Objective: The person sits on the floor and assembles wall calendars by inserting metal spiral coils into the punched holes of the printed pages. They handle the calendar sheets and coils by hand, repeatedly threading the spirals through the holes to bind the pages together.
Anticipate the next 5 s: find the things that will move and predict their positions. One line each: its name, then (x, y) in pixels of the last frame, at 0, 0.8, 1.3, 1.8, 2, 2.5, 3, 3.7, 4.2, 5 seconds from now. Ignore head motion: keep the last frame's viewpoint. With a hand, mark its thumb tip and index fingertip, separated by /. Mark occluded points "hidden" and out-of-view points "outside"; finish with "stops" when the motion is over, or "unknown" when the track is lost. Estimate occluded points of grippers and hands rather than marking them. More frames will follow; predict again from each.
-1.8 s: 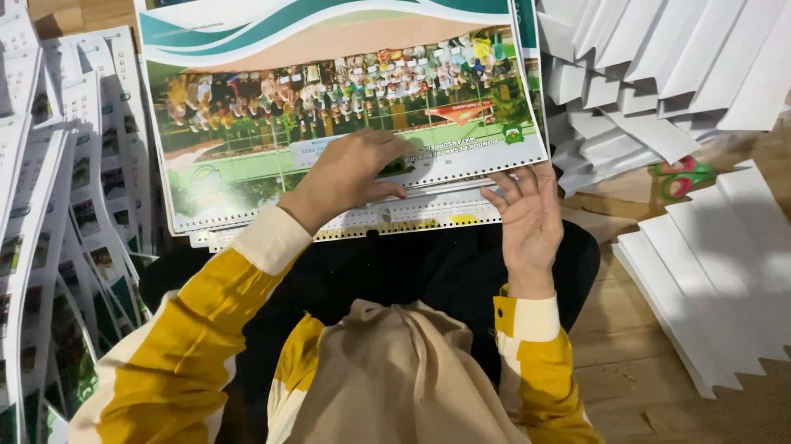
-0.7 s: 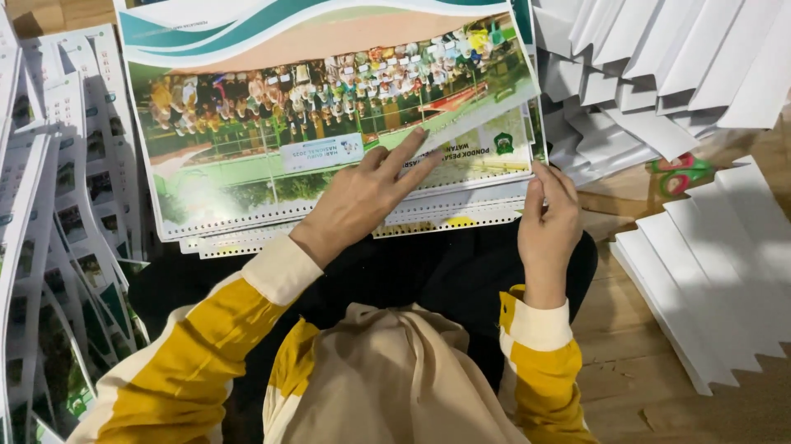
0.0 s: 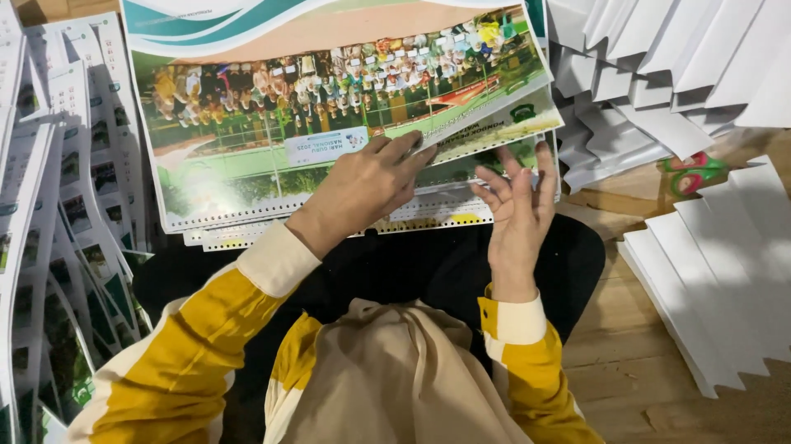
calendar with colorful crowd photo: (336, 96) (251, 62) (286, 71) (338, 103) (340, 100) (348, 131) (353, 153) (335, 52) (348, 106) (346, 156)
left hand: (413, 175)/(433, 154) (225, 67)/(230, 28) (298, 94)/(319, 75) (410, 195)/(434, 180) (411, 246)/(433, 229) (117, 271)/(179, 243) (200, 223)/(166, 208) (110, 169)/(52, 149) (150, 224)/(125, 188) (194, 309)/(158, 263)
right hand: (526, 171)/(535, 148) (500, 173)/(493, 155) (501, 171)/(493, 153) (587, 178)/(522, 143) (550, 161)/(533, 143) (552, 241)/(552, 207) (501, 159)/(523, 126) (551, 125)/(593, 104) (543, 167)/(567, 134) (516, 258)/(540, 198)

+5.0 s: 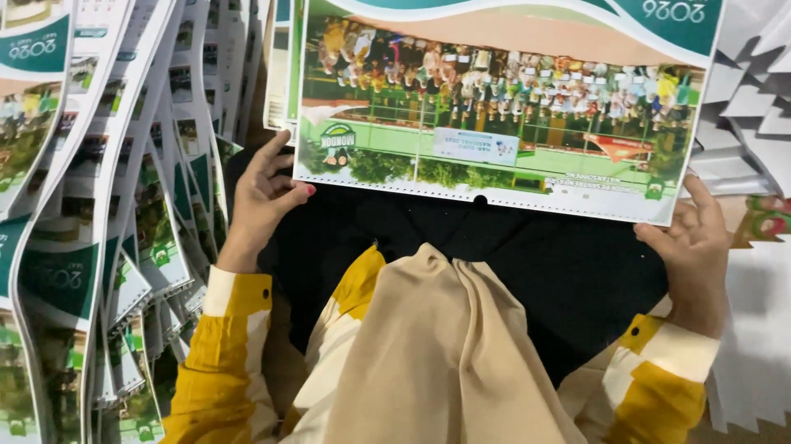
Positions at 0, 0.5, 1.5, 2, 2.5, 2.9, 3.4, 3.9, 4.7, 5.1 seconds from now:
calendar with colorful crowd photo: (501, 80) (500, 82) (490, 85) stops
metal spiral coil: hidden hidden hidden hidden (637, 265) (550, 241) (561, 243) (576, 221) (570, 215) (567, 219)
left hand: (310, 187)/(285, 132) (314, 183)/(295, 135) (286, 170)/(262, 173) (390, 173)/(355, 137) (539, 273)/(540, 228) (528, 241)/(526, 229) (526, 245)/(521, 230) (519, 217)/(511, 215) (521, 210)/(511, 211) (519, 211)/(509, 211)
right hand: (637, 226)/(683, 174) (637, 223)/(685, 180) outside (789, 294)/outside (699, 273)/(690, 246) (581, 251)/(600, 235) (609, 246)/(591, 235) (622, 222)/(597, 224) (616, 212)/(598, 225) (605, 218)/(603, 219)

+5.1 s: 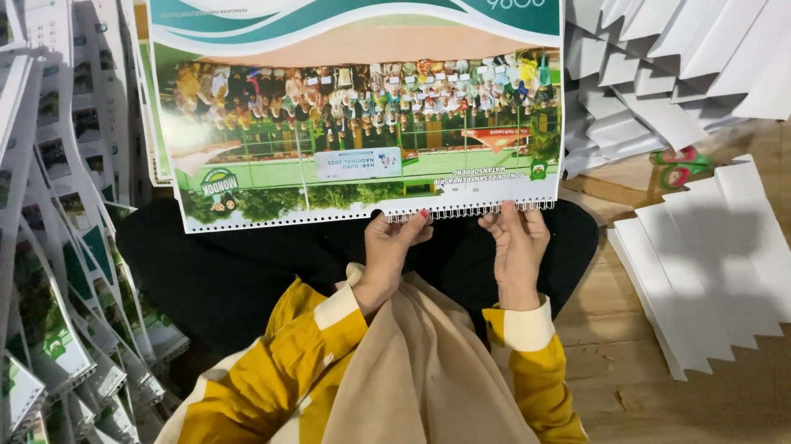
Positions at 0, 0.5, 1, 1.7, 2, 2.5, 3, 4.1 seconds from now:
left hand: (423, 213)/(417, 214) (417, 210)/(413, 220) (414, 208)/(406, 225) (414, 207)/(393, 228) (420, 208)/(393, 227) (405, 207)/(399, 223) (412, 227)/(411, 225) (415, 251)/(420, 248)
right hand: (508, 203)/(507, 204) (511, 202)/(507, 206) (518, 200)/(514, 205) (536, 199)/(533, 202) (531, 198)/(532, 200) (523, 200)/(525, 201) (600, 209)/(578, 208) (716, 229)/(737, 222)

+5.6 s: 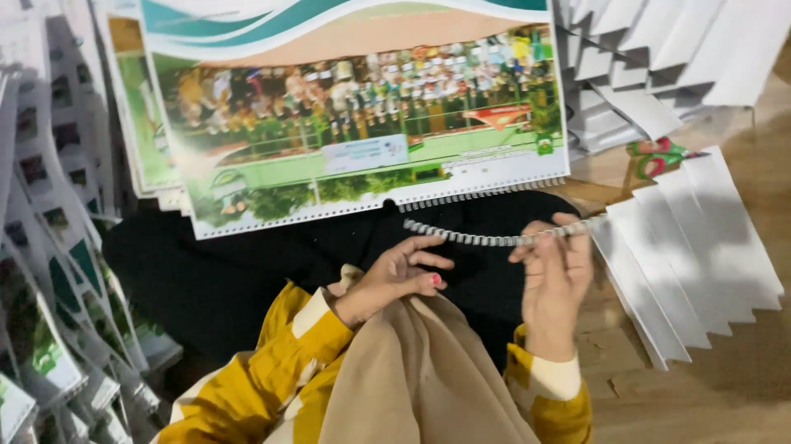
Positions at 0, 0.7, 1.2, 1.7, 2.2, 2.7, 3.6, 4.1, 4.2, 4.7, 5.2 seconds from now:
calendar with colorful crowd photo: (358, 92) (358, 92) (358, 92) (358, 92) (358, 92) (365, 96) (380, 93) (379, 90) (382, 89) (378, 92) (296, 107)
metal spiral coil: (482, 194) (482, 194) (482, 194) (482, 194) (482, 194) (482, 194) (482, 194) (482, 194) (482, 194) (477, 206) (348, 278)
metal spiral coil: (501, 241) (374, 262) (304, 270) (313, 251) (299, 228) (303, 227) (312, 228) (307, 227) (307, 226) (298, 233) (150, 254)
left hand: (437, 279)/(442, 237) (337, 285)/(337, 278) (303, 270)/(313, 258) (280, 252)/(293, 239) (264, 232)/(279, 232) (259, 228)/(271, 237) (262, 224)/(264, 232) (232, 228)/(238, 239) (239, 225)/(241, 233) (270, 225)/(275, 236) (229, 241)/(231, 255)
right hand: (546, 235)/(562, 219) (388, 253)/(388, 243) (378, 263)/(365, 287) (360, 234)/(348, 229) (352, 208)/(349, 228) (355, 209)/(347, 229) (364, 208)/(366, 218) (378, 204)/(385, 218) (377, 204)/(385, 219) (501, 193)/(486, 203) (452, 251)/(435, 249)

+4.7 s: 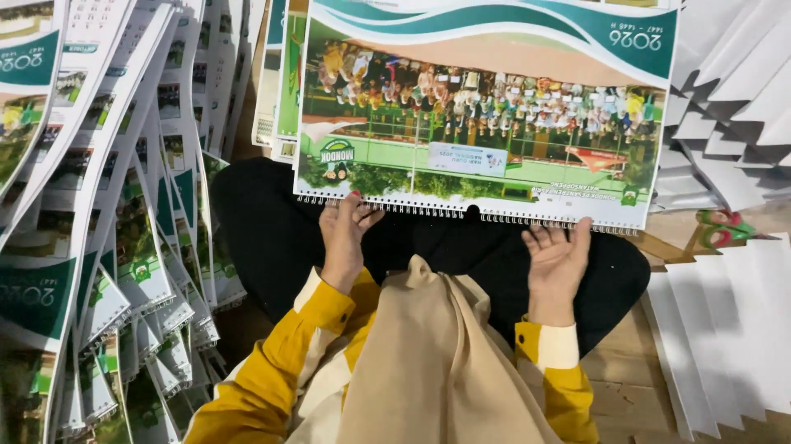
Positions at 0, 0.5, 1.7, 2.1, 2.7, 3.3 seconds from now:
calendar with colorful crowd photo: (480, 101) (409, 95) hidden outside (38, 89) hidden
metal spiral coil: (559, 224) (425, 260) hidden outside hidden hidden
metal spiral coil: (383, 207) (262, 188) hidden outside hidden hidden
left hand: (363, 193)/(361, 204) (323, 197)/(320, 211) unknown
right hand: (582, 219)/(563, 225) (525, 260)/(506, 254) (506, 227)/(499, 215) (527, 236)/(525, 226) (622, 192)/(635, 172) (662, 168)/(674, 147)

